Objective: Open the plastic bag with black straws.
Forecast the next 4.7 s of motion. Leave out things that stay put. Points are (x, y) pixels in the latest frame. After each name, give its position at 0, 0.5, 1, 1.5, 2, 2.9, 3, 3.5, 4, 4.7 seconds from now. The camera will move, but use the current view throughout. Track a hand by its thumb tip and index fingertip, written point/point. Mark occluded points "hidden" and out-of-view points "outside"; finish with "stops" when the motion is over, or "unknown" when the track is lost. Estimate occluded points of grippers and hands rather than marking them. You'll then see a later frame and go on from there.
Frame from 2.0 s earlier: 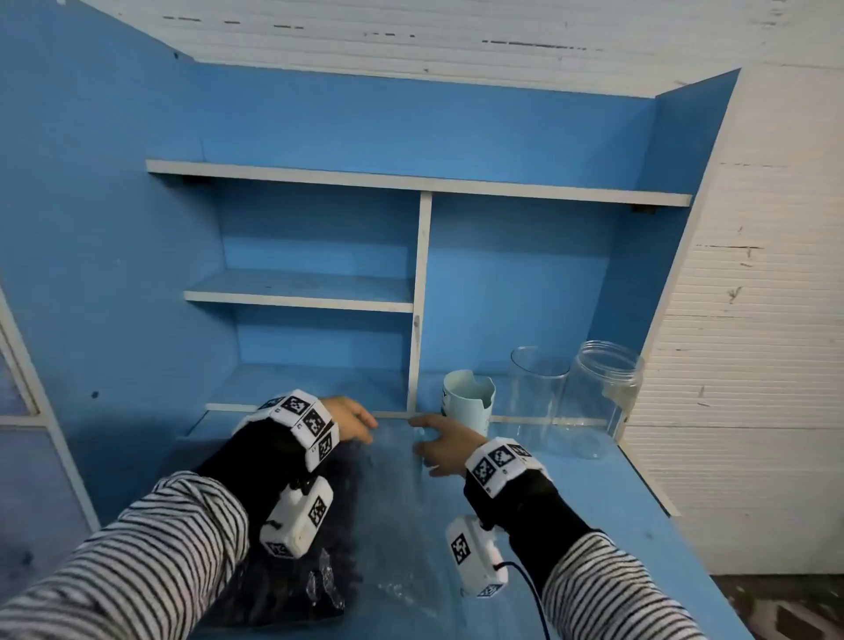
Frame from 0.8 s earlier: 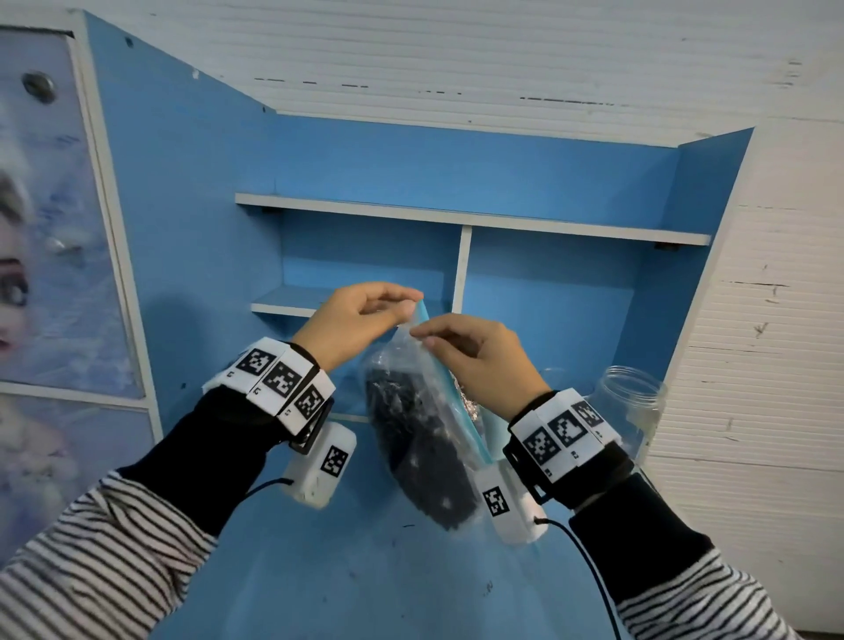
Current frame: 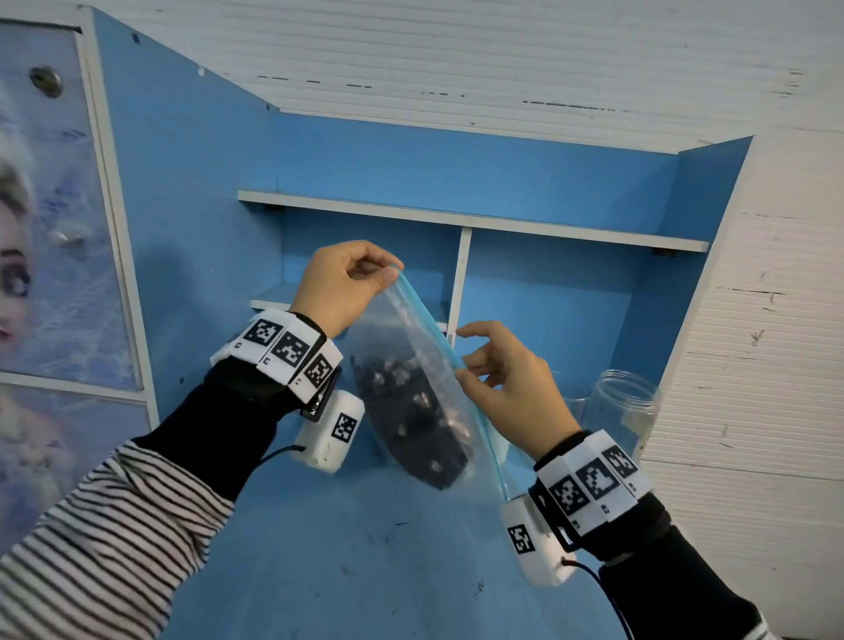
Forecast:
clear zip bag of black straws: (415, 396) (416, 405) (413, 382) (413, 387) (397, 383) (410, 379) (412, 383) (414, 394) (418, 420) (421, 442)
left hand: (395, 270)/(400, 266) (418, 298)/(381, 306) (403, 294)/(383, 287) (408, 327)/(391, 280) (402, 332)/(394, 282) (374, 331)/(395, 293) (367, 329)/(385, 290) (370, 329)/(383, 315) (377, 365)/(377, 361) (366, 361)/(391, 373)
right hand: (462, 372)/(452, 340) (440, 361)/(431, 339) (457, 388)/(458, 386) (447, 392)/(446, 388) (421, 401)/(421, 390) (469, 357)/(443, 338) (477, 348)/(466, 348) (463, 352)/(461, 334) (474, 351)/(473, 361) (454, 386)/(466, 393)

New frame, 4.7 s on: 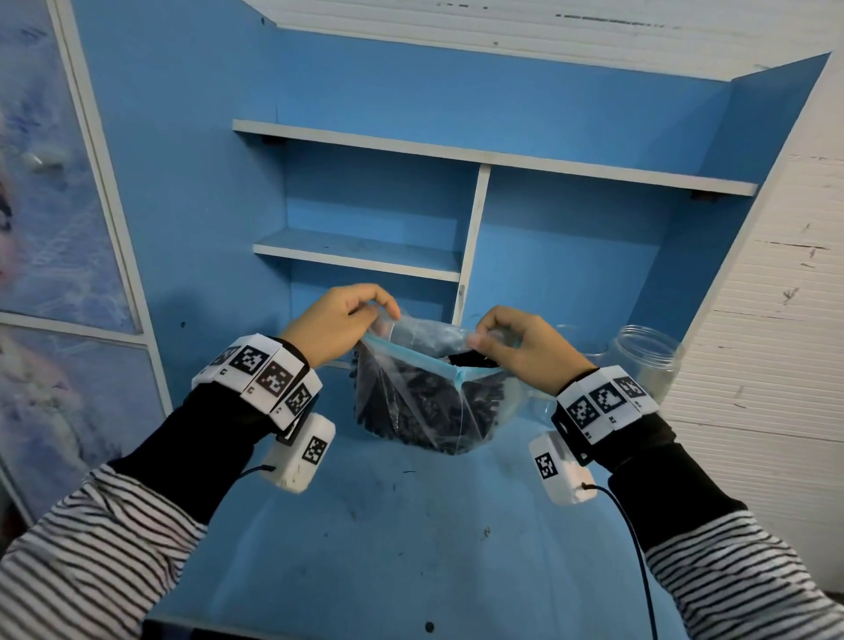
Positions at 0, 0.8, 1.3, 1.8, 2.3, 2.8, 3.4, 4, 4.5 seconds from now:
clear zip bag of black straws: (430, 392) (436, 399) (425, 367) (416, 356) (411, 356) (426, 350) (424, 354) stops
left hand: (374, 307)/(400, 320) (392, 355)/(401, 334) (373, 333)/(374, 313) (373, 324)/(374, 322) (376, 338)/(365, 323) (426, 348)/(387, 321) (408, 361)/(382, 292) (386, 375)/(373, 304) (397, 381)/(377, 326)
right hand: (467, 336)/(479, 344) (477, 327)/(466, 331) (475, 334)/(459, 327) (454, 352)/(461, 352) (438, 329)/(452, 363) (433, 361)/(449, 327) (426, 363)/(453, 294) (469, 305)/(487, 306) (481, 344)/(476, 315)

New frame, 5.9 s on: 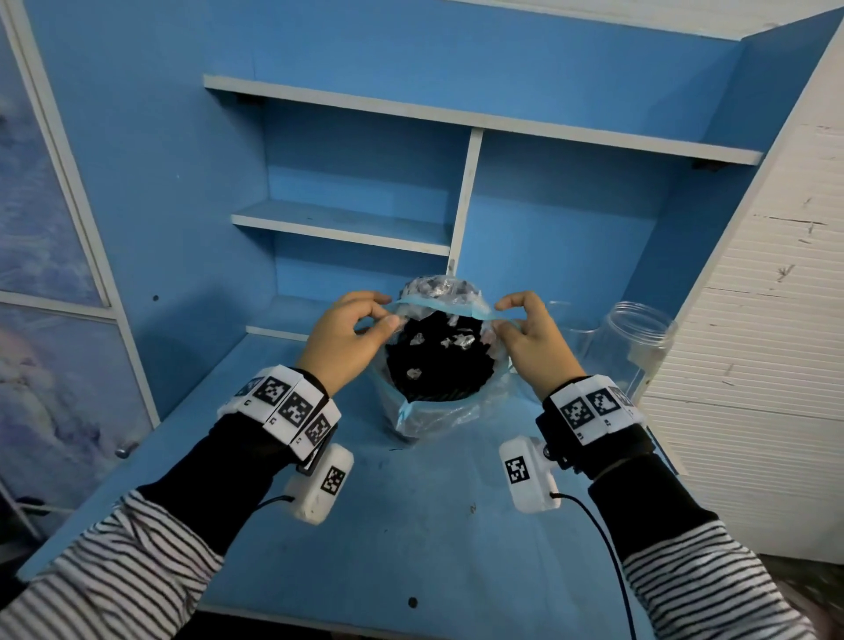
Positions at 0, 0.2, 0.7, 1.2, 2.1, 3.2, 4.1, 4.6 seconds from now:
clear zip bag of black straws: (439, 359) (439, 361) (447, 371) (450, 376) (459, 404) (433, 372) (419, 372) (417, 369)
left hand: (395, 317)/(395, 330) (389, 308)/(389, 322) (396, 310)/(390, 322) (415, 306)/(421, 302) (413, 337)/(437, 329) (388, 309)/(397, 294) (363, 346)/(371, 298) (366, 342)/(371, 295)
right hand: (503, 320)/(498, 309) (503, 321)/(485, 306) (498, 299)/(488, 317) (494, 311)/(484, 309) (494, 319)/(483, 330) (501, 331)/(493, 312) (483, 312)/(486, 324) (472, 330)/(476, 326)

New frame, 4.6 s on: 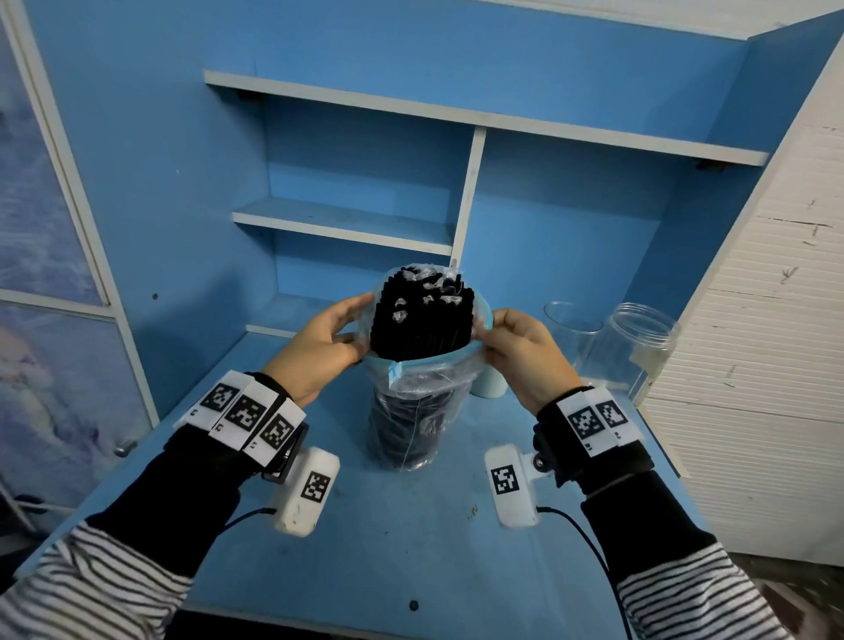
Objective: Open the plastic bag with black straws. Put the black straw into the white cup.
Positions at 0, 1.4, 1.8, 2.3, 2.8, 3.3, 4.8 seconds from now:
clear zip bag of black straws: (419, 369) (434, 374) (428, 375) (356, 340) (372, 373) (374, 377) (352, 376)
white printed cup: (489, 380) (489, 380) (489, 380) (489, 380) (494, 361) (490, 360) (549, 398)
left hand: (368, 342)/(373, 295) (388, 330)/(390, 298) (381, 325)/(385, 292) (337, 296)/(349, 255) (385, 342)/(394, 307) (392, 348)/(397, 313) (358, 341)/(370, 305)
right hand: (475, 331)/(479, 327) (510, 267)/(490, 247) (456, 279)/(455, 251) (394, 332)/(391, 300) (494, 347)/(513, 341) (484, 352)/(518, 332) (403, 361)/(391, 347)

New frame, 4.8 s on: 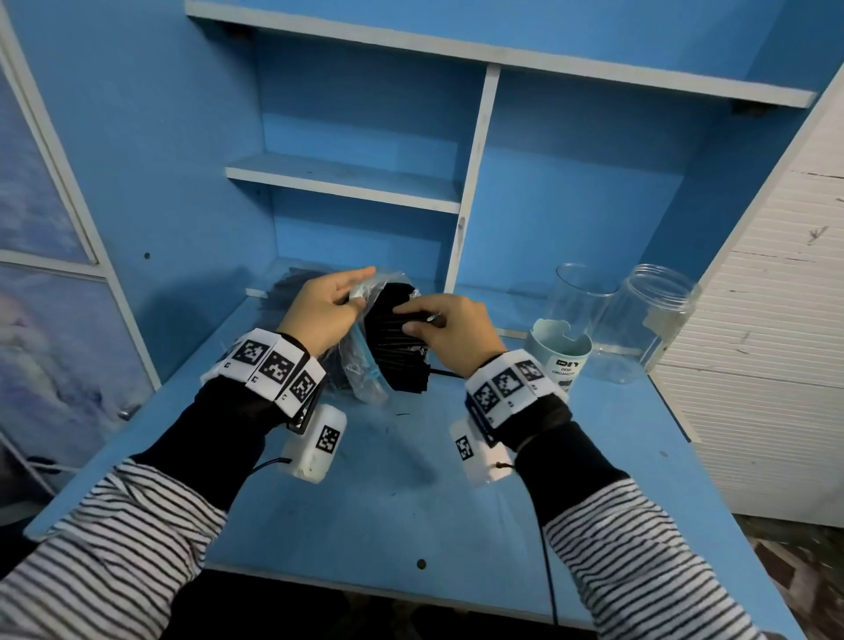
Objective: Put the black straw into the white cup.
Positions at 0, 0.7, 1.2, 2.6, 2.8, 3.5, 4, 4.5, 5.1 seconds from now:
bunch of black straws: (402, 321) (420, 322) (424, 326) (462, 321) (465, 318) (540, 278) (514, 353) (511, 362) (567, 327)
left hand: (361, 303)/(374, 265) (365, 302)/(375, 265) (369, 303)/(379, 269) (468, 339)/(456, 335) (475, 338)/(456, 334) (576, 275)/(561, 295) (541, 353)/(534, 362) (535, 367)/(517, 391) (604, 366)/(576, 361)
right hand: (409, 324)/(396, 309) (422, 315)/(415, 300) (416, 325)/(407, 310) (473, 366)/(472, 352) (497, 346)/(495, 349) (623, 139)/(604, 94) (532, 281)/(516, 259) (524, 300)/(516, 262) (554, 287)/(577, 296)

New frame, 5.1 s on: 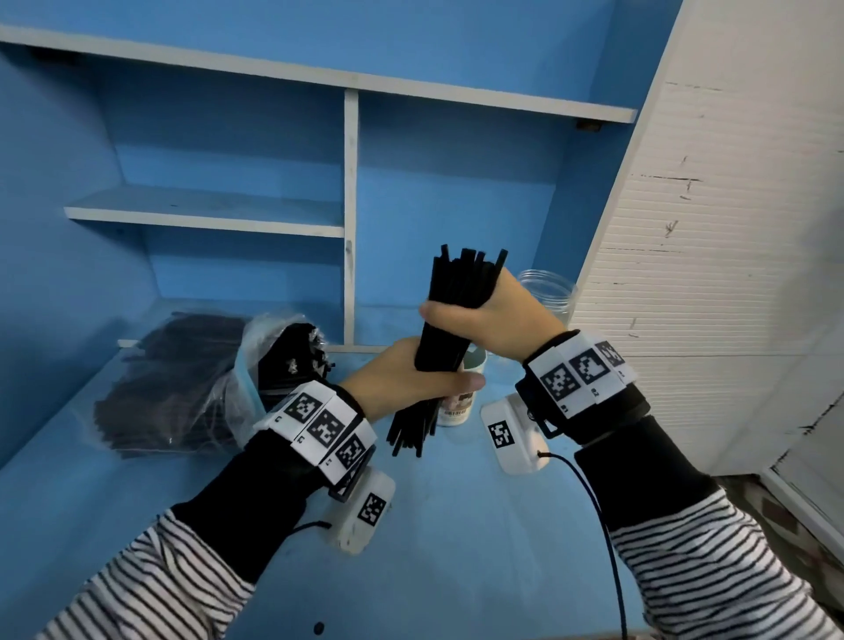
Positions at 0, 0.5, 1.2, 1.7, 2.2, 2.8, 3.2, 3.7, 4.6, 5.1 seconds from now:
clear zip bag of black straws: (211, 383) (211, 383) (211, 383) (211, 383) (211, 383) (223, 389) (221, 382) (222, 382) (192, 386) (192, 386)
bunch of black straws: (444, 346) (493, 260) (454, 325) (450, 326) (438, 323) stops
bunch of black straws: hidden hidden hidden hidden hidden (286, 380) (287, 363) (299, 360) (357, 344) (431, 304)
left hand: (484, 379)/(460, 377) (475, 387)/(437, 332) (472, 390)/(454, 350) (472, 392)/(449, 349) (301, 309)/(313, 295) (251, 355)/(263, 327) (247, 337)/(254, 311) (249, 340)/(257, 311) (308, 329)/(294, 289) (439, 324)/(399, 344)
right hand: (424, 308)/(450, 314) (480, 236)/(514, 250) (439, 318)/(453, 310) (451, 304)/(471, 303) (368, 373)/(368, 363) (269, 400)/(264, 372) (285, 368)/(271, 347) (301, 359)/(298, 326) (406, 335)/(394, 322) (432, 303)/(425, 253)

